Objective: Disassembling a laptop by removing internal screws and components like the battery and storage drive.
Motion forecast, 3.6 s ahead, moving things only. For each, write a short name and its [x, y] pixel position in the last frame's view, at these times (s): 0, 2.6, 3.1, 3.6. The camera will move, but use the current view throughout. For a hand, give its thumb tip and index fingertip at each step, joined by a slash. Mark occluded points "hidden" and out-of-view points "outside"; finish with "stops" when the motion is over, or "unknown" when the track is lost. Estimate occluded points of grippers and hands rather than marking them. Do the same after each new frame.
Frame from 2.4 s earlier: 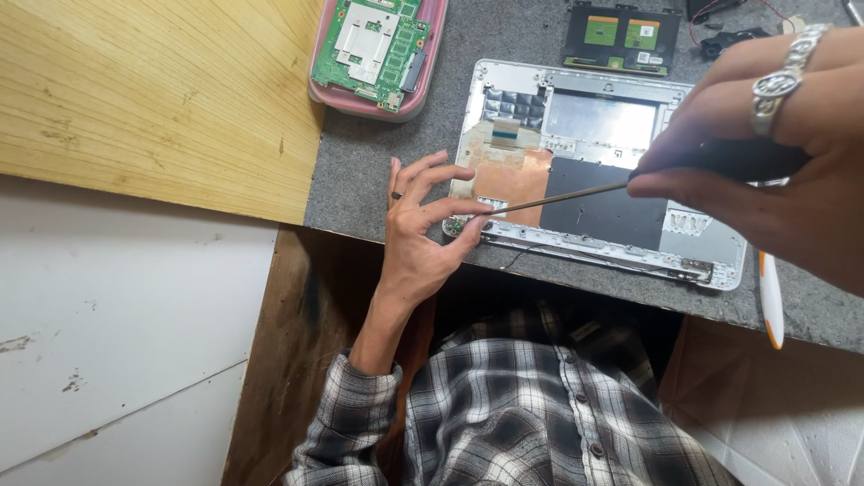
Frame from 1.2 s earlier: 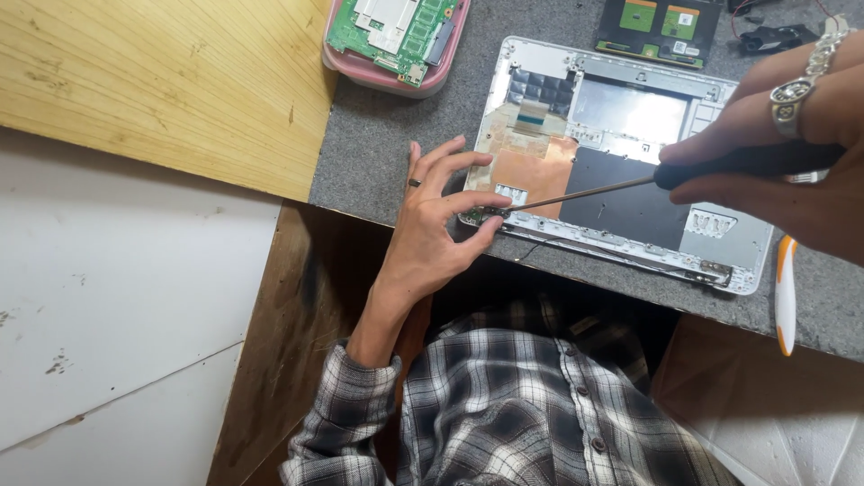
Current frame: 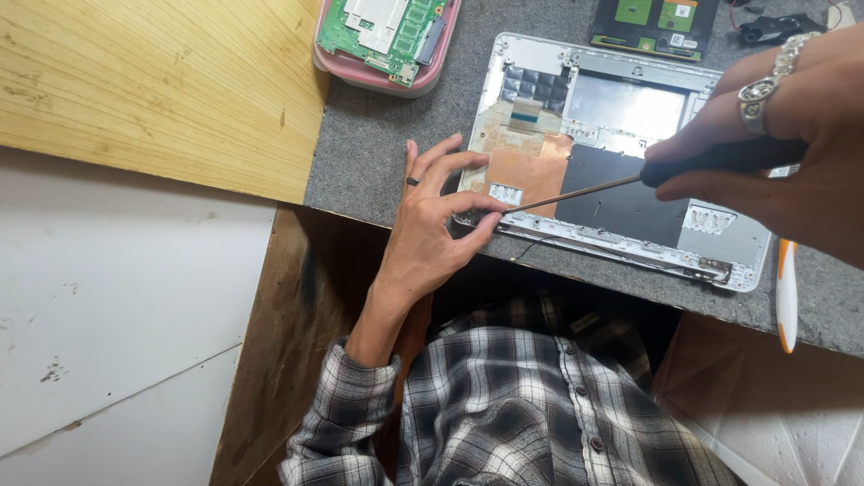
long black-handled screwdriver: [653, 174] hidden hidden [636, 173]
left hand: [500, 214]/[505, 213] [536, 234]/[538, 175] [499, 220]/[521, 184] [500, 220]/[506, 179]

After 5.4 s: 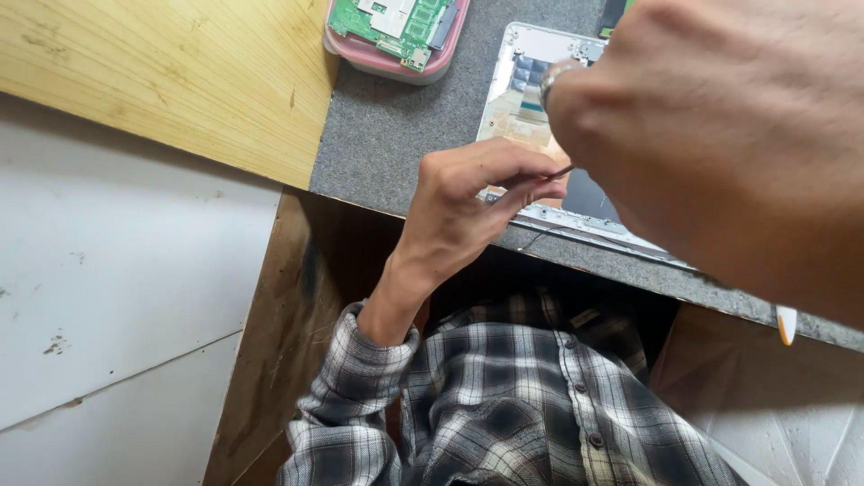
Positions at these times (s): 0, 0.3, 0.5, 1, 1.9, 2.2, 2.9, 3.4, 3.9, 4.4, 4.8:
long black-handled screwdriver: hidden [576, 161] [565, 177] [562, 177] [555, 178] [553, 178] [665, 145] [738, 124] outside outside [855, 423]
left hand: [563, 201]/[561, 173] [539, 193]/[560, 165] [557, 199]/[571, 168] [562, 207]/[566, 173] [524, 203]/[541, 207] [555, 205]/[557, 176] [544, 205]/[557, 194] [468, 173]/[481, 133] [600, 221]/[602, 210] [772, 224]/[761, 222] outside

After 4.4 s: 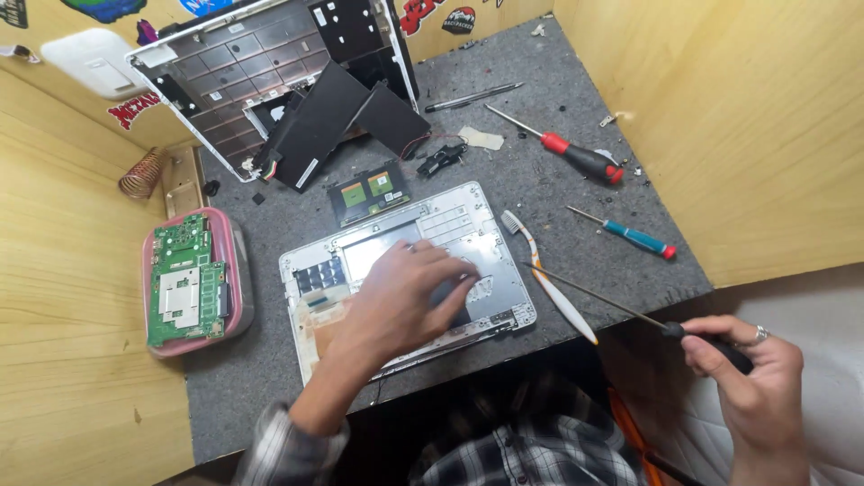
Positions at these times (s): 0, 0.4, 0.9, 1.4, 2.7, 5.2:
long black-handled screwdriver: [672, 331] [702, 354] [712, 351] [706, 334] [697, 329] [621, 330]
red and black screwdriver: [556, 143] [556, 143] [585, 147] [597, 132] [535, 115] [535, 115]
left hand: [476, 285]/[478, 282] [569, 197]/[576, 194] [580, 160]/[591, 142] [592, 138]/[592, 129] [549, 157]/[558, 172] [278, 391]/[296, 377]
right hand: [686, 340]/[683, 334] [717, 362]/[716, 359] [723, 361]/[722, 360] [720, 344]/[721, 343] [708, 338]/[714, 328] [626, 330]/[628, 337]

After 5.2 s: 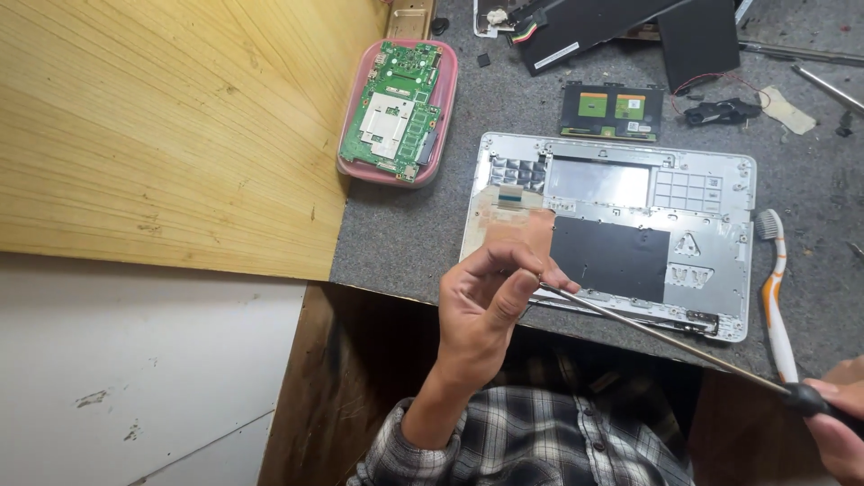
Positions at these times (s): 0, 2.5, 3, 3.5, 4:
long black-handled screwdriver: [799, 397] hidden [773, 270] [730, 265] [673, 259]
left hand: [532, 277]/[544, 272] [500, 288]/[488, 272] [505, 285]/[495, 280] [507, 295]/[495, 275] [507, 295]/[496, 276]

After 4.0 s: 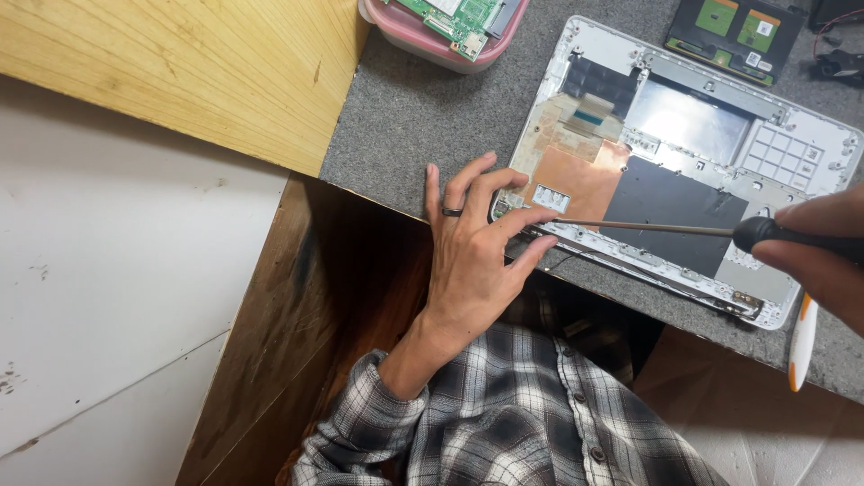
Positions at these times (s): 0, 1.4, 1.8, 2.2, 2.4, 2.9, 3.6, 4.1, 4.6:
long black-handled screwdriver: [751, 235] [693, 183] [650, 173] [666, 197] [657, 208] [631, 228] [717, 231] outside outside
left hand: [555, 241]/[553, 217] [619, 230]/[637, 195] [617, 230]/[635, 191] [616, 239]/[630, 196] [597, 235]/[633, 219] [595, 223]/[619, 225] [623, 247]/[643, 228] [577, 139]/[597, 84] [590, 131]/[594, 106]
right hand: [767, 247]/[782, 213] [680, 178]/[715, 162] [821, 107]/[795, 67] [651, 161]/outside [659, 216]/[782, 175] [756, 211]/[736, 240] [778, 246]/[846, 241] outside [863, 313]/[861, 319]

